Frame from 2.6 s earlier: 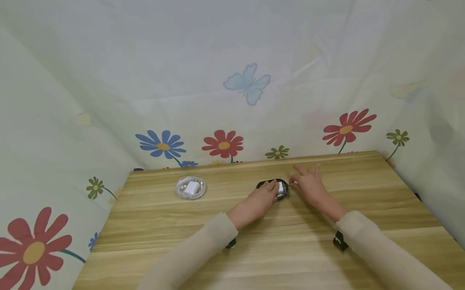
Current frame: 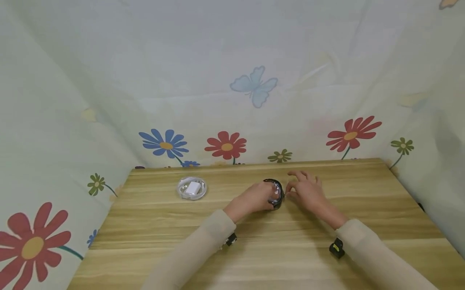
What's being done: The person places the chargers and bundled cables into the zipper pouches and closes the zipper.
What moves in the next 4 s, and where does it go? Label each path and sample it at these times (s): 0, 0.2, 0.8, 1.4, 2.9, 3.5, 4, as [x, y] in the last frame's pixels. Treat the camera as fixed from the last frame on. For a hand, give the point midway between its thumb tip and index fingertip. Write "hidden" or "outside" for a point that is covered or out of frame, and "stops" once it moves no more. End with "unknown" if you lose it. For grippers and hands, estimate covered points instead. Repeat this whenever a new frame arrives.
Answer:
left hand: [269, 203] [269, 203] [269, 203] [272, 195] [271, 191] [273, 193] [270, 198]

